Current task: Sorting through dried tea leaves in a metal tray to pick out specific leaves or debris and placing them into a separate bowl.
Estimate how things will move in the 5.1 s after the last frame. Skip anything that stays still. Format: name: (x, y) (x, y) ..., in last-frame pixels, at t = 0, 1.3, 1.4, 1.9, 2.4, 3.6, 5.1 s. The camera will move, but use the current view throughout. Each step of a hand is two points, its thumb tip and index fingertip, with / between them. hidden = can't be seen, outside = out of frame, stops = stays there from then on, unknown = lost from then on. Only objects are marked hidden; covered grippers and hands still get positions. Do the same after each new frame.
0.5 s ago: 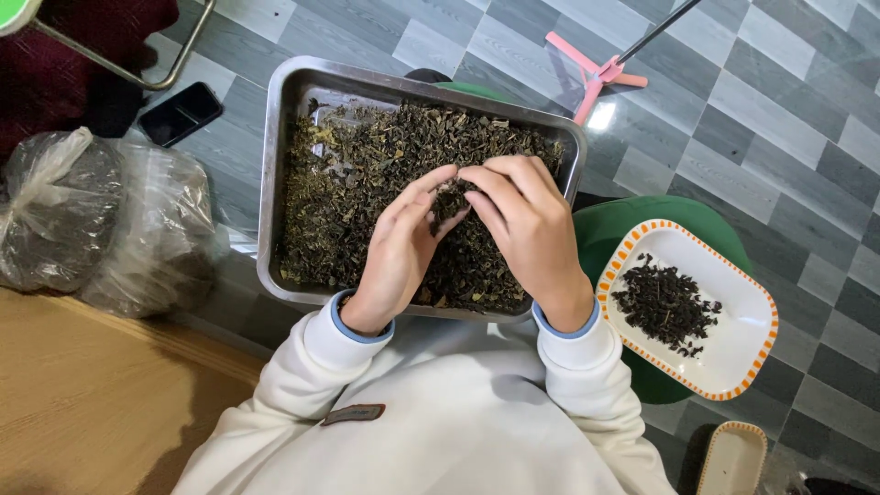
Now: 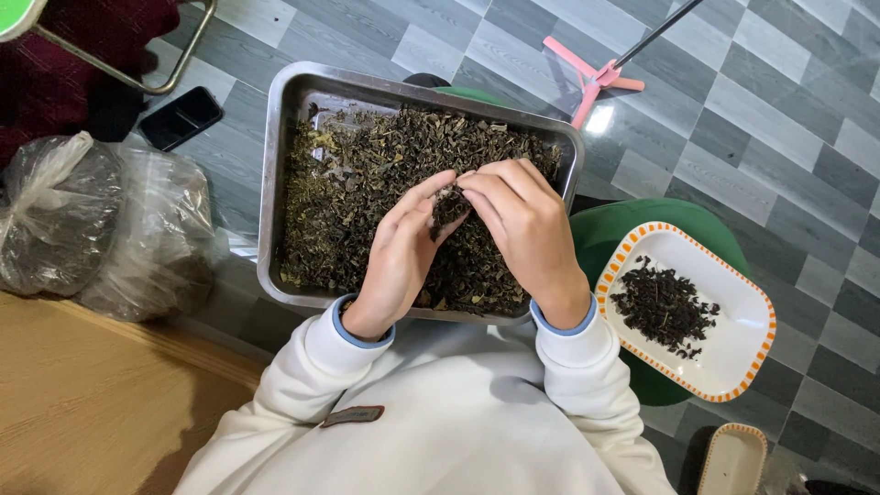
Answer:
small dark tea leaf piece: hidden hidden hidden (481, 195) (481, 196) (707, 304) hidden
left hand: (427, 203)/(456, 172) (434, 208)/(458, 173) (432, 206)/(458, 169) (429, 205)/(452, 167) (428, 204)/(446, 170) (403, 199)/(438, 162) (387, 196)/(444, 168)
right hand: (467, 187)/(460, 183) (487, 184)/(478, 179) (489, 189)/(484, 183) (486, 195)/(484, 195) (486, 195)/(486, 197) (704, 316)/(719, 302) (475, 195)/(466, 185)

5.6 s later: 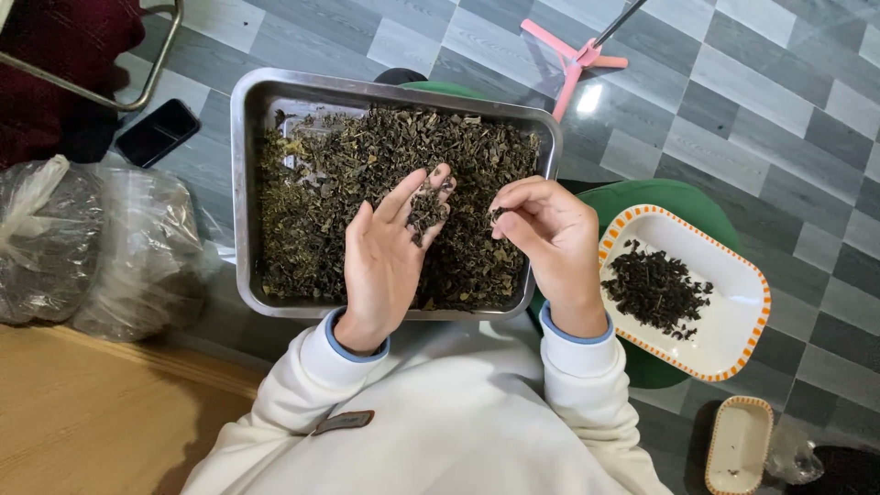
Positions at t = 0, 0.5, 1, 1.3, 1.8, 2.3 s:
small dark tea leaf piece: (495, 214) (501, 218) (678, 277) (707, 307) hidden hidden
left hand: (364, 203)/(425, 170) (384, 206)/(431, 172) (414, 230)/(427, 171) (423, 227)/(428, 172) (407, 214)/(430, 177) (393, 209)/(430, 176)
right hand: (502, 219)/(503, 206) (503, 223)/(505, 212) (678, 284)/(700, 270) (707, 315)/(719, 303) (615, 271)/(633, 251) (457, 206)/(461, 197)

